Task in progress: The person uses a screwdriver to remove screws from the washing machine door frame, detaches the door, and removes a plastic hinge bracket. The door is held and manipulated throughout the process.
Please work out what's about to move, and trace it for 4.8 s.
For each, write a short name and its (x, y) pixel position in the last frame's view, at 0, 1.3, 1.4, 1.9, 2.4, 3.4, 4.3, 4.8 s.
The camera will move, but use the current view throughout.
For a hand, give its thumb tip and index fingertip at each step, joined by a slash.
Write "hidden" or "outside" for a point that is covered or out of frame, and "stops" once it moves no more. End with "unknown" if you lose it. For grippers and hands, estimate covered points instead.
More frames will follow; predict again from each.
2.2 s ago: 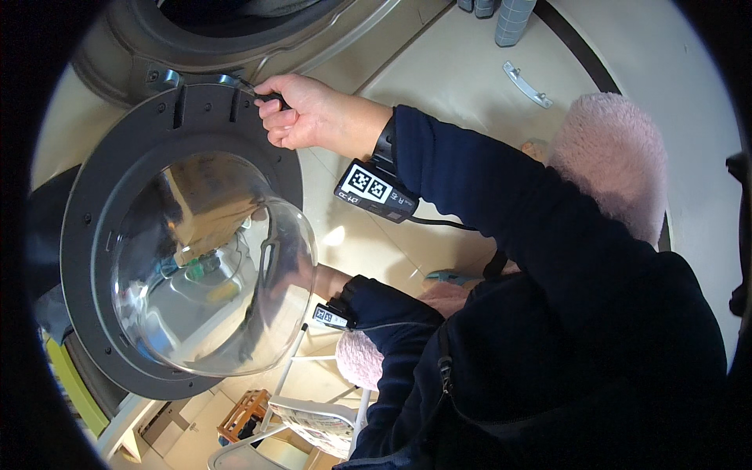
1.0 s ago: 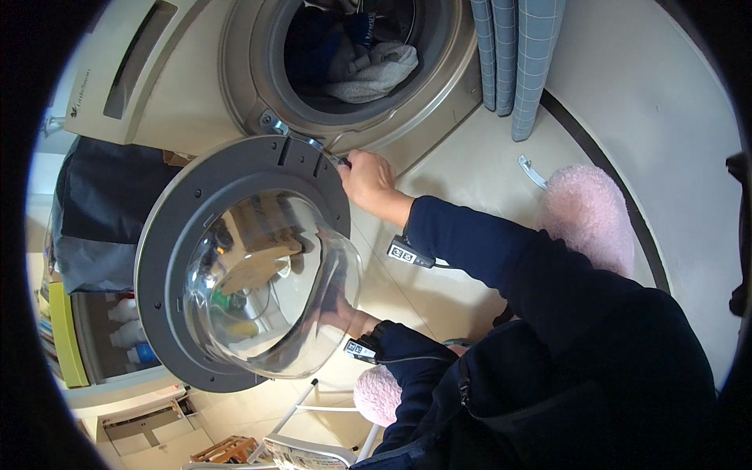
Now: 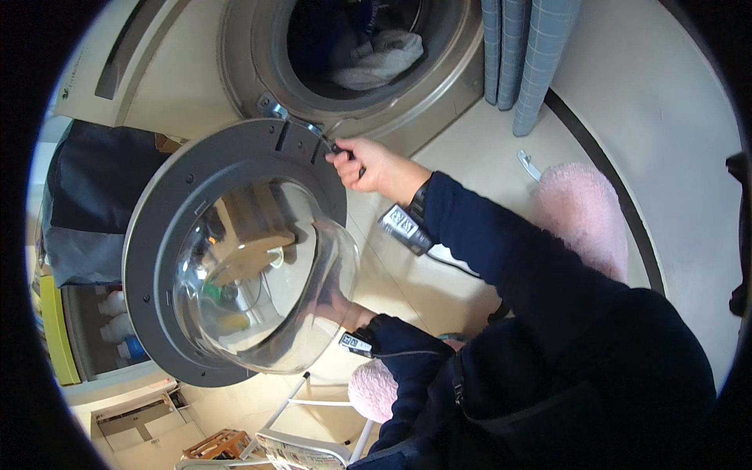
round washing machine door: (236, 253) (223, 252) (222, 252) (222, 253) (226, 261) (226, 288) stops
black-handled screwdriver: (340, 150) (331, 144) (326, 145) (327, 146) (332, 159) stops
left hand: (295, 312)/(292, 281) (296, 321)/(291, 288) (295, 316)/(290, 292) (291, 304)/(290, 278) (306, 326)/(295, 295) (296, 310)/(302, 292) (301, 307)/(308, 289) (303, 307)/(323, 289)
right hand: (333, 144)/(329, 159) (330, 149)/(339, 160) (330, 142)/(328, 157) (326, 150)/(341, 160) (319, 153)/(326, 160) (317, 158)/(323, 169) (326, 152)/(327, 167) (324, 157)/(331, 178)

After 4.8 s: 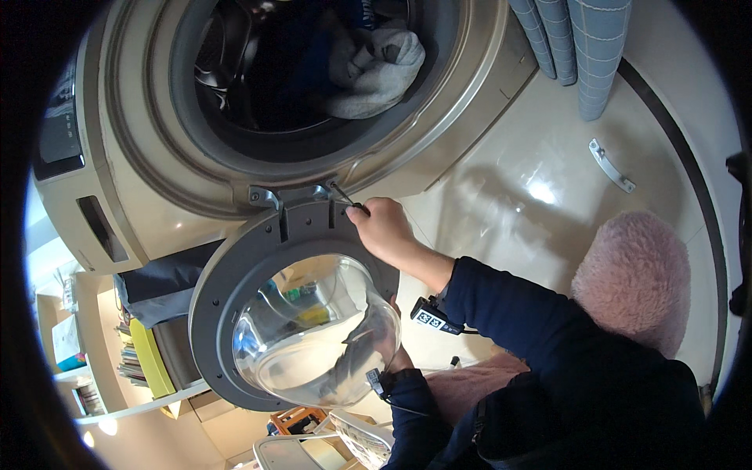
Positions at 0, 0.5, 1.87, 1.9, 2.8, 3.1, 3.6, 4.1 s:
round washing machine door: (295, 305) (294, 307) (310, 302) (309, 302) (304, 310) (305, 312) (303, 316) (304, 318)
left hand: (369, 314)/(387, 296) (383, 305)/(370, 302) (374, 324)/(375, 315) (373, 324)/(375, 314) (374, 317)/(384, 299) (379, 319)/(387, 302) (379, 319)/(377, 309) (390, 314)/(373, 312)
right hand: (349, 203)/(362, 223) (343, 208)/(349, 216) (366, 198)/(359, 219) (365, 199)/(360, 218) (359, 204)/(361, 223) stops

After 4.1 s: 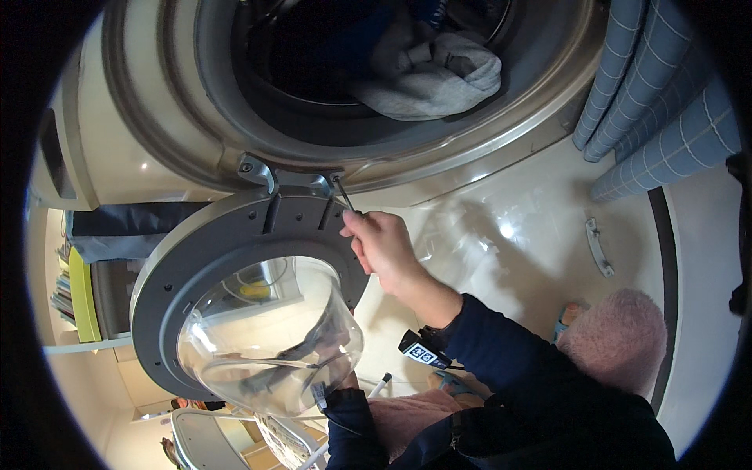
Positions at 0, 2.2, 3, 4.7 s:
round washing machine door: (249, 298) (271, 269) (246, 286) (251, 284)
black-handled screwdriver: (353, 211) (370, 202) (352, 213) (359, 206)
left hand: (338, 318)/(323, 312) (338, 316)/(332, 302) (319, 319)/(331, 307) (327, 320)/(333, 311)
right hand: (350, 208)/(351, 234) (368, 208)/(375, 215) (347, 205)/(339, 220) (356, 213)/(371, 222)

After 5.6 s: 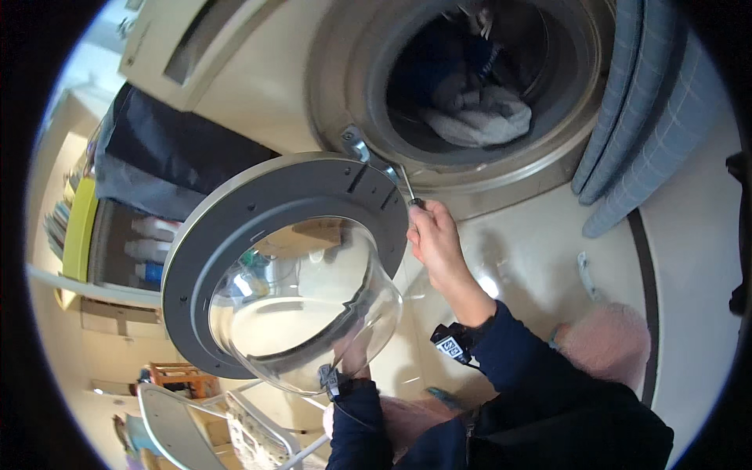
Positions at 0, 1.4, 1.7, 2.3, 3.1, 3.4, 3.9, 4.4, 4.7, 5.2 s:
round washing machine door: (287, 268) (342, 260) (340, 255) (332, 241) (443, 299) (497, 307) (538, 313) (524, 334) (498, 346) (485, 339)
black-handled screwdriver: (416, 203) (396, 168) (398, 180) (398, 169) (449, 202) hidden hidden hidden (497, 168) hidden
left hand: (344, 316)/(353, 309) (378, 303)/(364, 297) (368, 305)/(358, 291) (355, 294)/(357, 280) (383, 356)/(402, 347) (410, 360)/(427, 350) (429, 368)/(445, 355) (418, 369)/(437, 358) (403, 371)/(422, 361) (394, 369)/(408, 357)
right hand: (412, 203)/(411, 209) (389, 164)/(402, 187) (405, 165)/(384, 185) (384, 172)/(391, 187) (406, 161)/(415, 181) (419, 167)/(420, 185) (445, 159)/(449, 177) (463, 149)/(469, 166) (478, 145)/(484, 161) (494, 157)/(501, 165)

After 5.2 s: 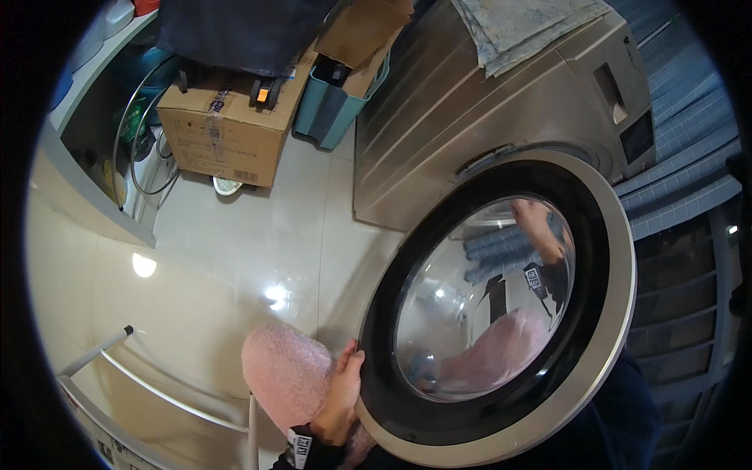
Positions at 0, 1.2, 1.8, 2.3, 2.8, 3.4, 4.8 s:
round washing machine door: (493, 305) (518, 302) (529, 278) (534, 242) (538, 228) (540, 226) (548, 224)
black-handled screwdriver: hidden (639, 268) (644, 273) (638, 240) (636, 220) stops
left hand: (358, 351)/(354, 339) (387, 370)/(401, 373) (445, 335)/(466, 355) (480, 291)/(509, 309) (478, 276)/(511, 290) (453, 262)/(477, 267) (470, 183)/(400, 158)
right hand: (519, 203)/(516, 208) (629, 310)/(608, 252) (631, 286)/(618, 274) (629, 254)/(622, 233) (620, 231)/(625, 215) stops

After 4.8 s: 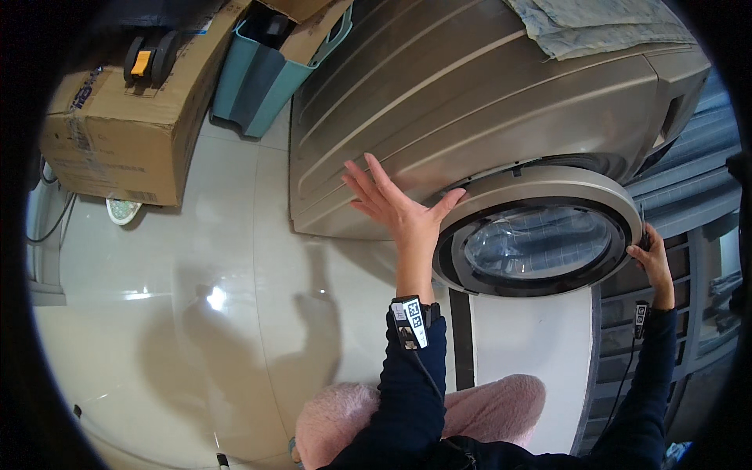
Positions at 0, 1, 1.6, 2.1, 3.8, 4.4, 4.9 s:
left hand: (463, 190)/(365, 154) (449, 187)/(363, 150) (432, 167)/(368, 144) (451, 176)/(397, 143) (455, 176)/(403, 144) (453, 175)/(400, 141) (444, 171)/(393, 139)

